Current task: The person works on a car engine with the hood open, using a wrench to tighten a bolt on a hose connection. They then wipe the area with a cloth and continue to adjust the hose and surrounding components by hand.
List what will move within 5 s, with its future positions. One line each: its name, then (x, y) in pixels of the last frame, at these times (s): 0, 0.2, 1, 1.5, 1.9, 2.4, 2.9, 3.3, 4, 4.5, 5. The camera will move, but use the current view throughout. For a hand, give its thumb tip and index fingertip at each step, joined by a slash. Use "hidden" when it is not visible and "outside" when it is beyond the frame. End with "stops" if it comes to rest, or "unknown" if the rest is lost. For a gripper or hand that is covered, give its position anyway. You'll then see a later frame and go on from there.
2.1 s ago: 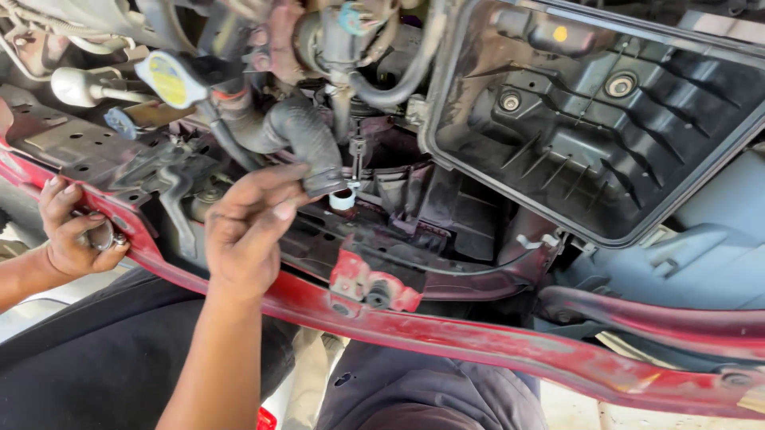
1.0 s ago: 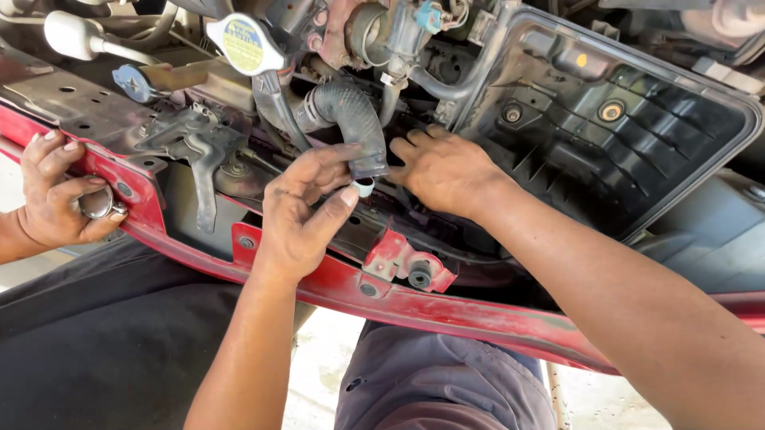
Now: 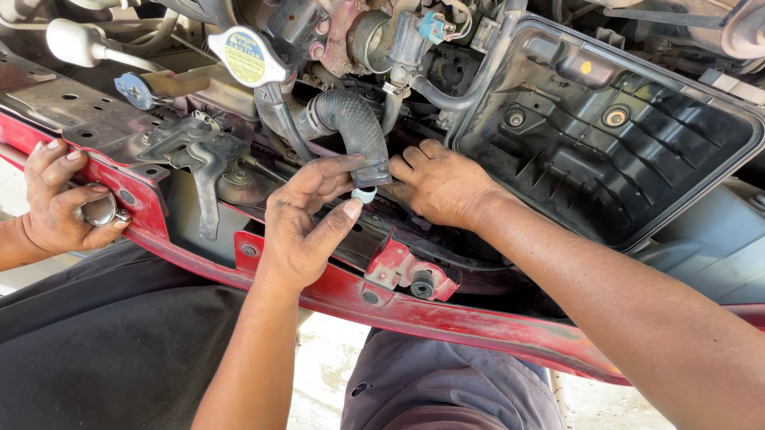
right hand: (399, 192)/(396, 188) (399, 192)/(393, 190) (406, 189)/(390, 182) (399, 201)/(376, 192) (402, 204)/(372, 196) (406, 196)/(387, 184) (409, 186)/(392, 176) (417, 197)/(394, 196) (410, 193)/(401, 187) (409, 179)/(397, 172) (390, 207)/(366, 195)

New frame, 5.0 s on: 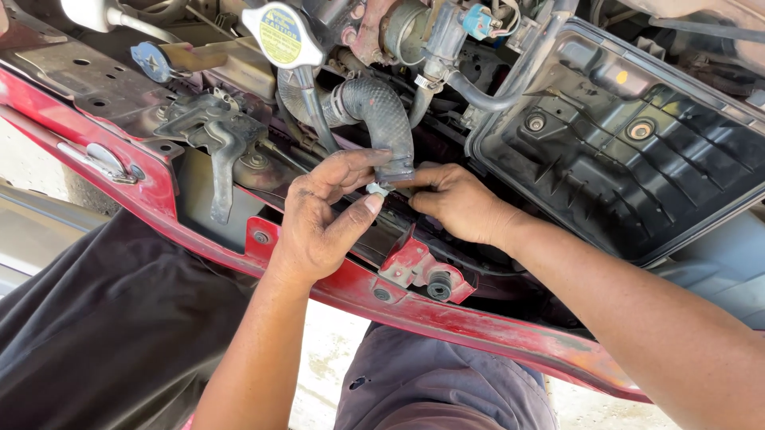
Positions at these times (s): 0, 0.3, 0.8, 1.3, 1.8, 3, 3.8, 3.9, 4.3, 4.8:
black rubber radiator hose: (375, 103) (374, 103) (373, 105) (371, 103) (374, 101) (356, 133) (345, 125) (353, 112) (359, 121) (347, 125)
left hand: (381, 198)/(389, 157) (380, 197)/(389, 159) (378, 198)/(389, 158) (380, 198)/(392, 157) (380, 198)/(390, 159) (372, 186)/(381, 167) (381, 173)/(389, 154) (382, 169)/(388, 150) (381, 174)/(385, 154) (375, 179)/(381, 165)
right hand: (404, 202)/(380, 188) (404, 208)/(374, 192) (412, 201)/(387, 183) (415, 200)/(390, 185) (429, 196)/(409, 177) outside outside outside outside outside

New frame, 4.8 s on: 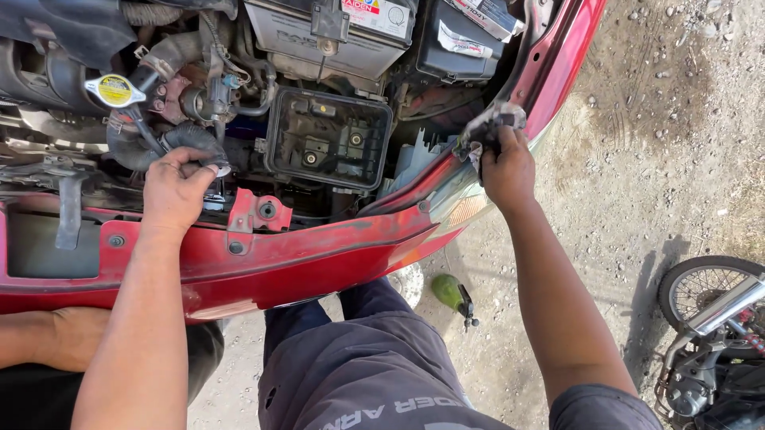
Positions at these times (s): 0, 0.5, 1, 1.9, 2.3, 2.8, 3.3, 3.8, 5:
black rubber radiator hose: (182, 139) (184, 137) (185, 145) (197, 146) (202, 144) (202, 148) stops
crumpled black-stained rag: (493, 131) (484, 135) (448, 149) stops
left hand: (212, 169)/(213, 163) (220, 167)/(219, 159) (207, 155)/(214, 158) (207, 145)/(207, 141) (204, 145)/(198, 137) (205, 150)/(195, 135) (206, 148)/(201, 135) (201, 152)/(203, 141) (223, 135)/(214, 137)
right hand: (490, 152)/(492, 128) (482, 152)/(519, 120) (283, 167)/(289, 152) (218, 177)/(236, 149) (218, 176)/(239, 146) (223, 170)/(246, 134) (218, 178)/(243, 136) (206, 181)/(232, 138) (218, 181)/(237, 135)

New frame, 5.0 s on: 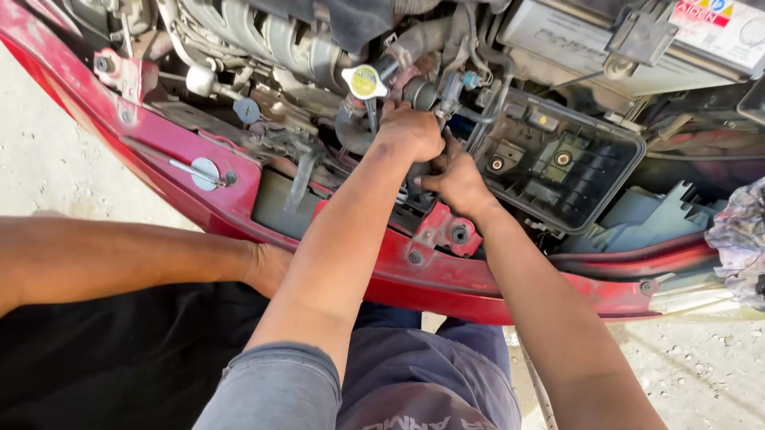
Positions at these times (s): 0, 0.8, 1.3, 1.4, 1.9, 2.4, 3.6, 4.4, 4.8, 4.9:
left hand: (437, 133)/(424, 130) (432, 134)/(428, 131) (439, 131)/(431, 125) (438, 129)/(433, 122) (429, 131)/(428, 116) (417, 125)/(417, 124) (404, 155)/(381, 132) (402, 150)/(389, 130) (401, 148)/(385, 132) (401, 148)/(383, 132)
right hand: (414, 177)/(444, 130) (409, 185)/(440, 134) (413, 187)/(441, 132) (418, 185)/(444, 127) (419, 183)/(446, 123) (419, 174)/(451, 115) (416, 180)/(442, 124) (417, 174)/(438, 134) (416, 173)/(440, 141) (416, 174)/(441, 141)

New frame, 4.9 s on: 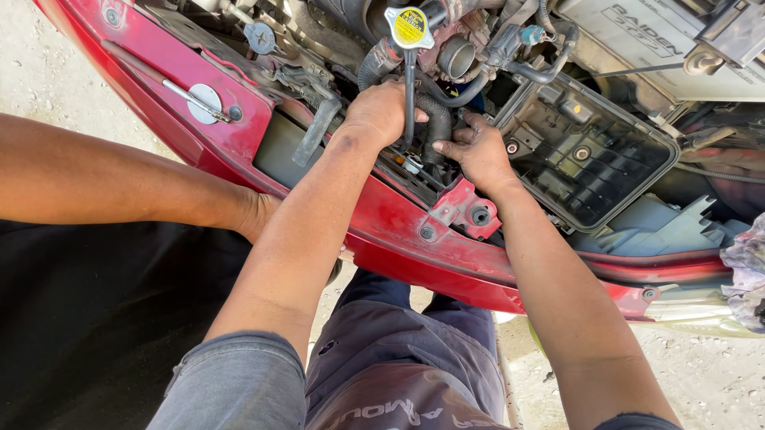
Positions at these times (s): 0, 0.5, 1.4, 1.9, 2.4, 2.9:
left hand: (426, 115)/(408, 95) (428, 112)/(410, 96) (421, 112)/(411, 87) (422, 114)/(411, 90) (426, 125)/(422, 102) (423, 124)/(422, 105)
right hand: (435, 146)/(464, 115) (437, 152)/(455, 122) (426, 145)/(444, 122) (425, 151)/(441, 126) (424, 144)/(439, 117) (424, 143)/(440, 116)

